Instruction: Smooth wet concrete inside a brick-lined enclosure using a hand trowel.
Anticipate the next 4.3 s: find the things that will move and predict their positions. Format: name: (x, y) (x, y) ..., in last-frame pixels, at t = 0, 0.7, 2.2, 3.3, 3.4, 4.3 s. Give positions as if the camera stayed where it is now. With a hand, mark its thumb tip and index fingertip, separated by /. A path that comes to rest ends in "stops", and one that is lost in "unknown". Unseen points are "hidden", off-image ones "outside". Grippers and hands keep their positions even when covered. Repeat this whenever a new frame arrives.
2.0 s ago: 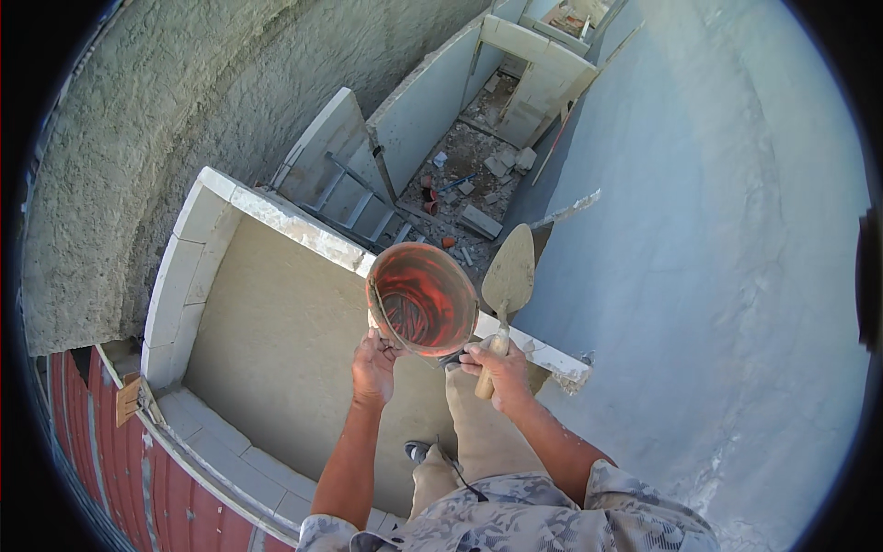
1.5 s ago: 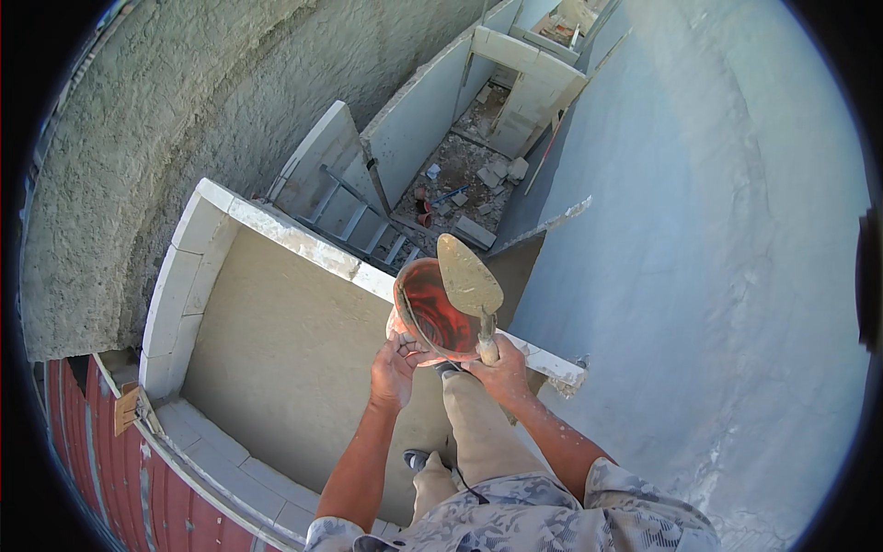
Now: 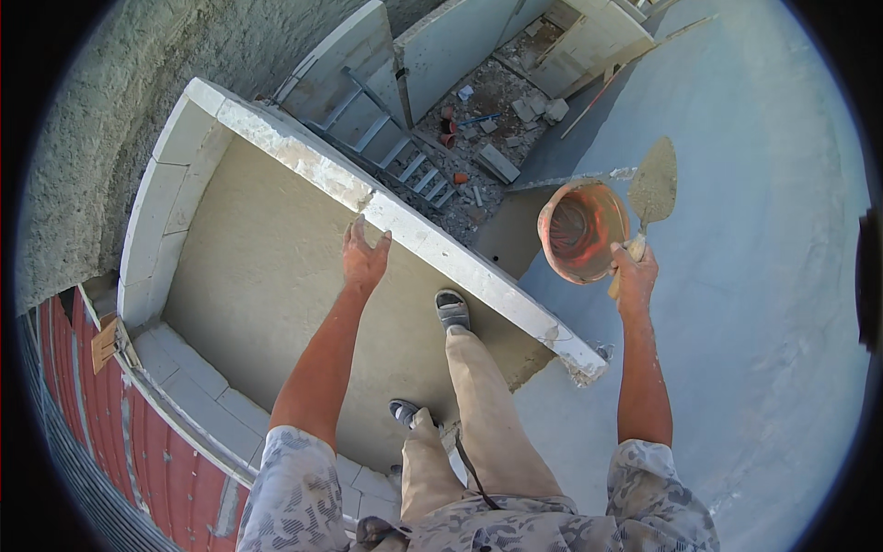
orange plastic bucket: (584, 232) (531, 227) (515, 237) stops
hand trowel with wooden handle: (648, 204) (580, 209) (549, 222) (518, 220) (518, 221) (537, 210)
left hand: (389, 237)/(361, 218) (426, 201)/(400, 180) stops
right hand: (613, 244)/(621, 245) (553, 233)/(560, 233) (524, 252)/(534, 256) (508, 264)/(522, 260) (508, 265)/(522, 260) (519, 247)/(531, 249)

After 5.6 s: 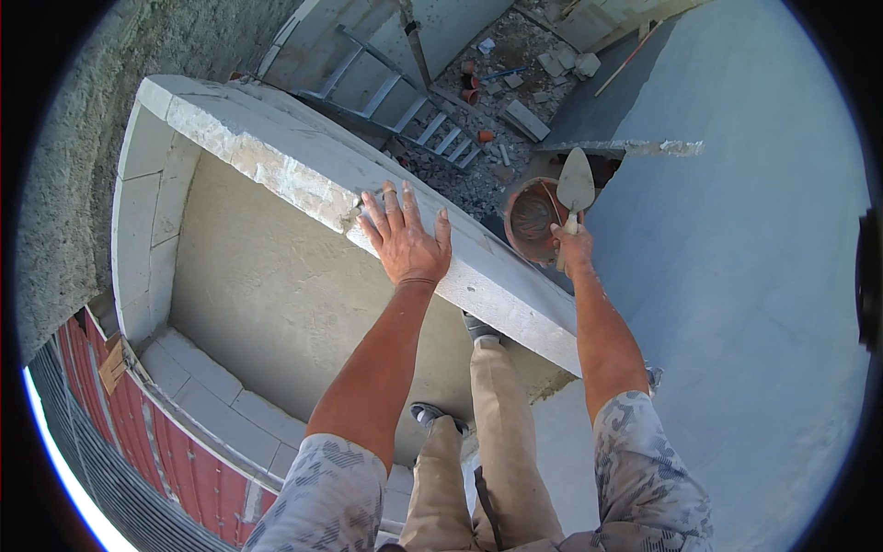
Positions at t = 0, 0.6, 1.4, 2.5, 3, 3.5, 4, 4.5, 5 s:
orange plastic bucket: (538, 219) (522, 213) (517, 209) (516, 191) (488, 174) (488, 174) (488, 174) hidden hidden
hand trowel with wooden handle: (575, 195) (564, 190) (561, 186) (564, 167) (588, 184) (613, 231) (592, 314) (595, 389) (604, 413)
right hand: (553, 226)/(560, 227) (542, 220)/(548, 221) (538, 214)/(545, 217) (542, 194)/(548, 196) (562, 217)/(569, 219) (586, 277)/(593, 280) (564, 376)/(578, 379) (591, 436)/(599, 433) (601, 449)/(610, 446)

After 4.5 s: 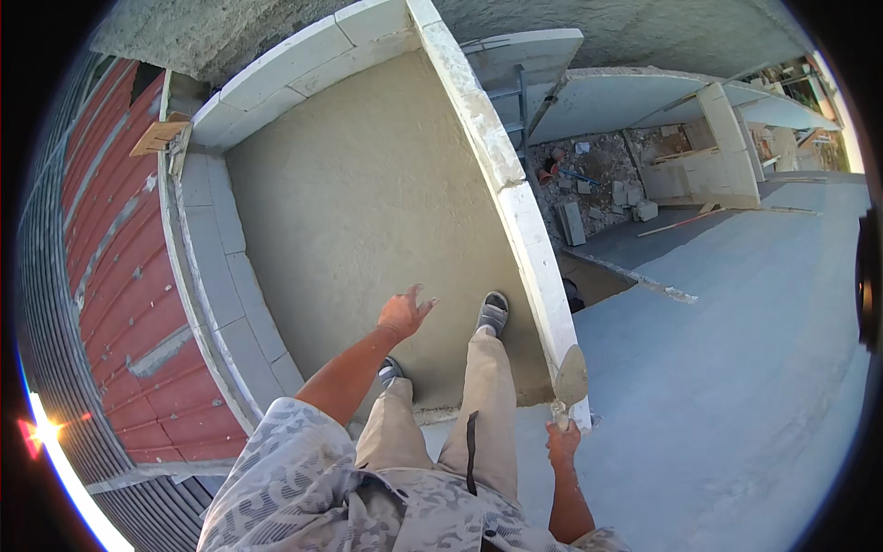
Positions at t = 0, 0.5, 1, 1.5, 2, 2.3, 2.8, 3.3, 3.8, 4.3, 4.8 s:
hand trowel with wooden handle: (568, 386) (578, 393) (565, 371) (547, 419) (527, 447) (523, 431) (543, 398) (520, 396) (465, 410) (469, 411) (492, 392)
left hand: (433, 300)/(417, 286) (307, 394)/(301, 393) (304, 434)/(310, 437) (309, 441)/(317, 444) (289, 450)/(296, 450) (288, 455)/(294, 452) (307, 469)/(314, 465) (312, 472)/(320, 469) (295, 458)/(306, 458) (290, 453)/(298, 450) (284, 438)/(291, 435)
right hand: (549, 423)/(556, 424) (559, 429)/(566, 429) (549, 412)/(559, 418) (522, 443)/(532, 448) (504, 468)/(511, 472) (505, 457)/(514, 462) (527, 430)/(534, 432) (509, 428)/(518, 431) (459, 438)/(470, 441) (461, 437)/(473, 439) (482, 418)/(494, 418)

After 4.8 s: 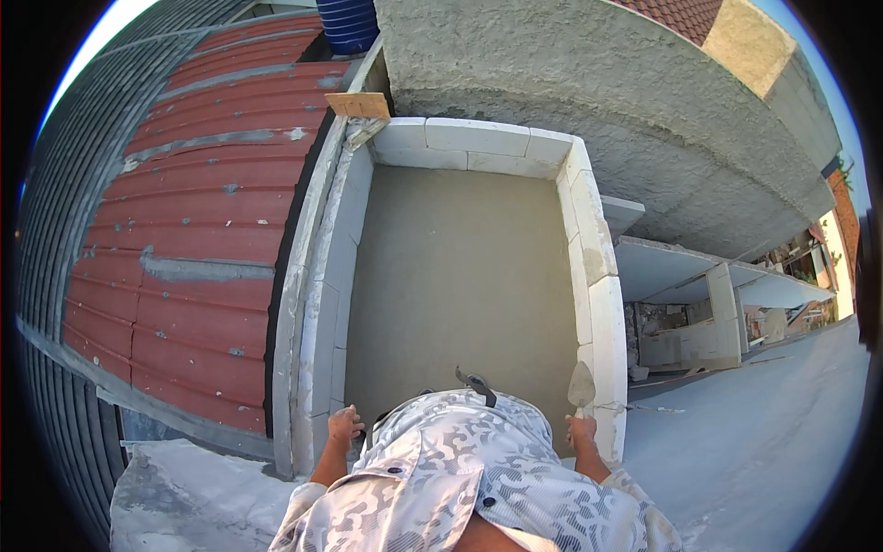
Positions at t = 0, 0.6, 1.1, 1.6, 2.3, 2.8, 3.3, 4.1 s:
hand trowel with wooden handle: (581, 392) (564, 409) (556, 443) (561, 443) (565, 428) (580, 414) (576, 410) (570, 410)
left hand: (353, 407)/(357, 410) (338, 408)/(332, 407) (332, 387)/(330, 390) (330, 378)/(327, 381) (327, 392)/(326, 385) (333, 390)/(328, 386) (345, 419)/(339, 418) (345, 426)/(346, 423)
right hand: (567, 416)/(575, 417) (543, 431)/(548, 437) (535, 462)/(538, 471) (541, 463)/(545, 471) (546, 447)/(548, 456) (561, 433)/(564, 442) stops

